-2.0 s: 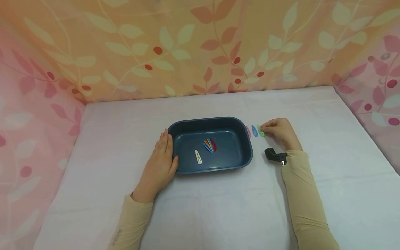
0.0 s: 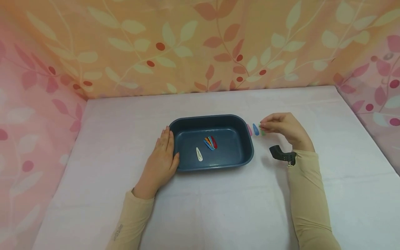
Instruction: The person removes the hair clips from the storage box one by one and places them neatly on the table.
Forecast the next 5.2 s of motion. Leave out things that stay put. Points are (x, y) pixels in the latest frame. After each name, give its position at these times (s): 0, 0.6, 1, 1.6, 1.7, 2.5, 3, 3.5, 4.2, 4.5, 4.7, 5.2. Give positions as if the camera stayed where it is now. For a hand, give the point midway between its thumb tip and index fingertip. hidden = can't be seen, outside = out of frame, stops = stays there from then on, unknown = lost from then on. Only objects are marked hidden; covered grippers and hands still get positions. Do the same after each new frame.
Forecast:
right hand: (261, 124) (249, 127) (243, 130) (228, 135) (225, 134) (215, 136) (214, 141) (214, 141) (214, 140) (214, 138) (214, 137) (213, 135)

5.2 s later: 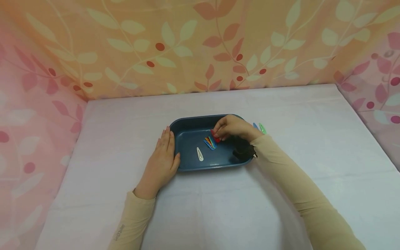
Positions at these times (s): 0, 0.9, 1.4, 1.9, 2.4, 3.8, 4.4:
red hair clip: (216, 136) (221, 134) (231, 131) (239, 129) (243, 129) (262, 122) (267, 124)
right hand: (213, 135) (221, 132) (230, 130) (237, 129) (244, 129) (262, 122) (267, 123)

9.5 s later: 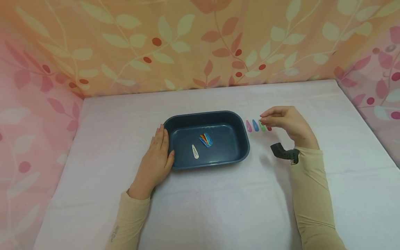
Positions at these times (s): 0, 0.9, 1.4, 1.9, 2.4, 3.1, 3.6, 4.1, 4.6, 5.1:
right hand: (261, 118) (247, 124) (237, 130) (225, 135) (221, 137) (208, 132) (209, 135) stops

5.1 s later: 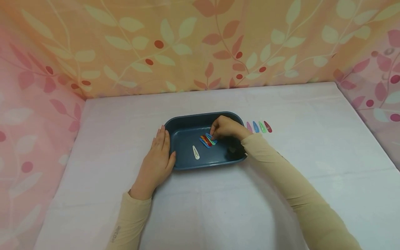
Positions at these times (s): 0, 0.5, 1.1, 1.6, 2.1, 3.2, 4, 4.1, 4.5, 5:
blue hair clip: (211, 139) (210, 140) (211, 139) (212, 137) (212, 133) (218, 129) (226, 129) (225, 129) (225, 129) hidden
right hand: (211, 138) (210, 139) (211, 139) (212, 136) (212, 133) (218, 129) (227, 130) stops

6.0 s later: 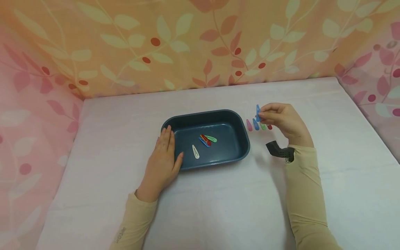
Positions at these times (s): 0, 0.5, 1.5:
blue hair clip: (258, 113) (266, 114) hidden
right hand: (259, 113) (267, 113) unknown

